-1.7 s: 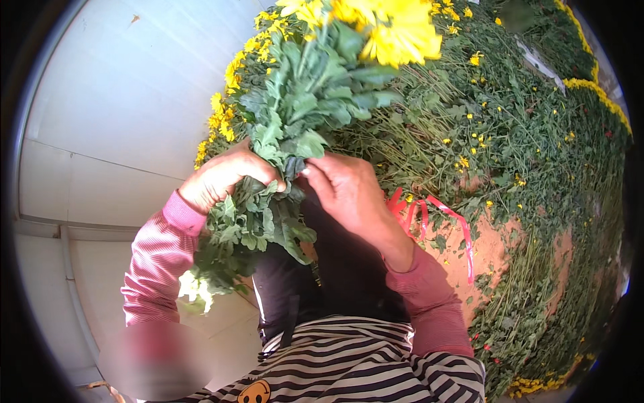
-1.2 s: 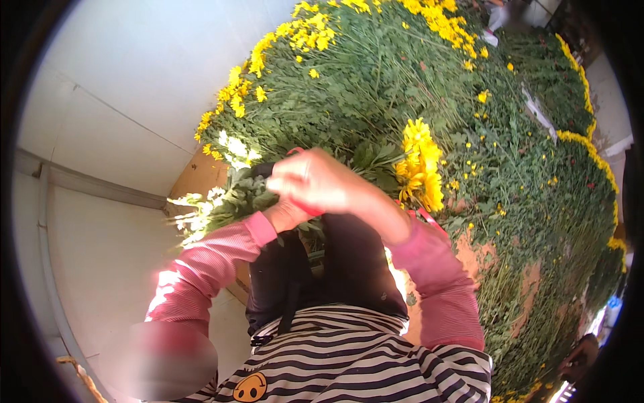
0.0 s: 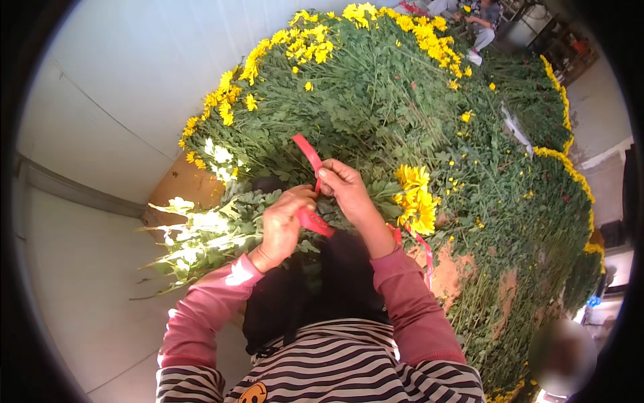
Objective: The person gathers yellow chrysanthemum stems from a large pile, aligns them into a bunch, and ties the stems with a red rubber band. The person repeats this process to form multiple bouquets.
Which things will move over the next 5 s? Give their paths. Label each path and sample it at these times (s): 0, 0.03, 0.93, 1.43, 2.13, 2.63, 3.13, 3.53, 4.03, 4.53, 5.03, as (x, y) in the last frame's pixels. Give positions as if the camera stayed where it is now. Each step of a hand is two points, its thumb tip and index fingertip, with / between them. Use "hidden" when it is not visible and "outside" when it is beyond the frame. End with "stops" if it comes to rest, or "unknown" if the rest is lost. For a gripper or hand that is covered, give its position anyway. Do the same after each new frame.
yellow chrysanthemum bouquet: (307, 210) (307, 209) (300, 213) (308, 211) (315, 221) (321, 219) (318, 223) (318, 222) (319, 223) (291, 218) (412, 176)
red tie strip: (316, 186) (316, 188) (302, 202) (304, 188) (316, 219) (322, 206) (315, 211) (313, 218) (318, 209) (331, 214) (479, 214)
left hand: (312, 207)/(314, 201) (305, 205)/(307, 199) (300, 198)/(299, 190) (297, 183)/(289, 184) (301, 166)/(293, 192) (324, 220)/(325, 217) (312, 206)/(317, 209) (308, 218)/(309, 212) (314, 202)/(313, 196) (298, 244)/(302, 204) (427, 198)/(443, 172)
right hand: (319, 172)/(314, 173) (320, 172)/(315, 172) (310, 188)/(305, 174) (311, 174)/(302, 173) (324, 240)/(337, 238) (328, 189)/(323, 190) (361, 187)/(354, 173) (324, 212)/(323, 207) (325, 201)/(325, 199) (338, 187)/(339, 183) (452, 196)/(428, 165)

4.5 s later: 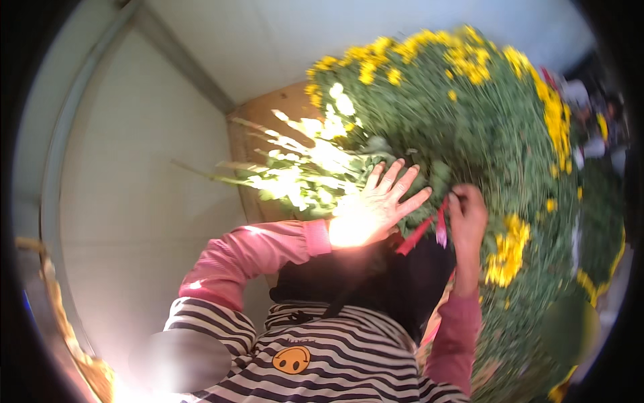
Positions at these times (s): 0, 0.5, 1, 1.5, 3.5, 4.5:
yellow chrysanthemum bouquet: (402, 196) (511, 223) (517, 296) (500, 327) hidden hidden
red tie strip: (439, 214) (540, 285) (525, 357) (502, 360) hidden hidden
left hand: (393, 222)/(426, 190) (512, 248)/(536, 234) (499, 164)/(521, 154) (488, 154)/(484, 146) outside (365, 153)/(356, 151)
right hand: (454, 196)/(457, 192) (532, 258)/(524, 222) (527, 336)/(527, 322) (509, 335)/(509, 324) (465, 336)/(458, 337) (406, 178)/(409, 174)

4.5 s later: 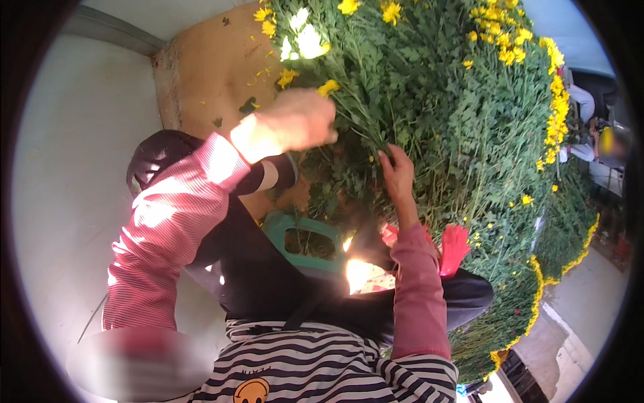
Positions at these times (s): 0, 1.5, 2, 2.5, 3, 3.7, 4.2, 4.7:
few loose chrysanthemum stems: (357, 121) (290, 137) (286, 127) (277, 117) (279, 124) stops
large armful of chrysanthemum stems: hidden (327, 63) (327, 63) (327, 63) (327, 63) (348, 11) (443, 21) (547, 91)
left hand: (334, 138)/(321, 127) (381, 211)/(384, 206) (399, 216)/(401, 209) (389, 218)/(400, 208) (415, 214)/(425, 208) (403, 183)/(396, 173) (374, 211)/(367, 196) (444, 188)/(459, 139)
right hand: (382, 154)/(387, 148) (343, 109)/(358, 81) (300, 133)/(306, 122) (278, 135)/(289, 121) (295, 91)/(302, 59) (396, 38)/outside (474, 54)/(483, 21) unknown

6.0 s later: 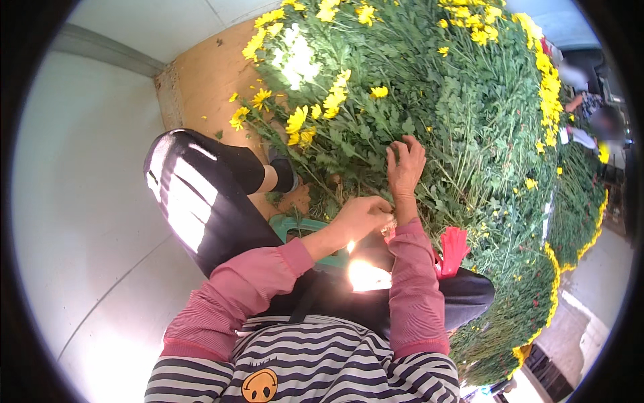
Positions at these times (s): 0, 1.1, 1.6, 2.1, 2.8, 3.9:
small bunch of yellow chrysanthemums: hidden (344, 187) (350, 213) (347, 164) (344, 163) (328, 165)
left hand: (386, 218)/(385, 209) (357, 196)/(362, 192) (366, 214)/(369, 211) (346, 165)/(347, 168) (339, 160)/(349, 161) (322, 150)/(329, 150)
right hand: (388, 150)/(393, 145) (364, 203)/(363, 195) (373, 200)/(373, 196) (378, 206)/(377, 201) (373, 198)/(371, 195) (390, 156)/(395, 153)

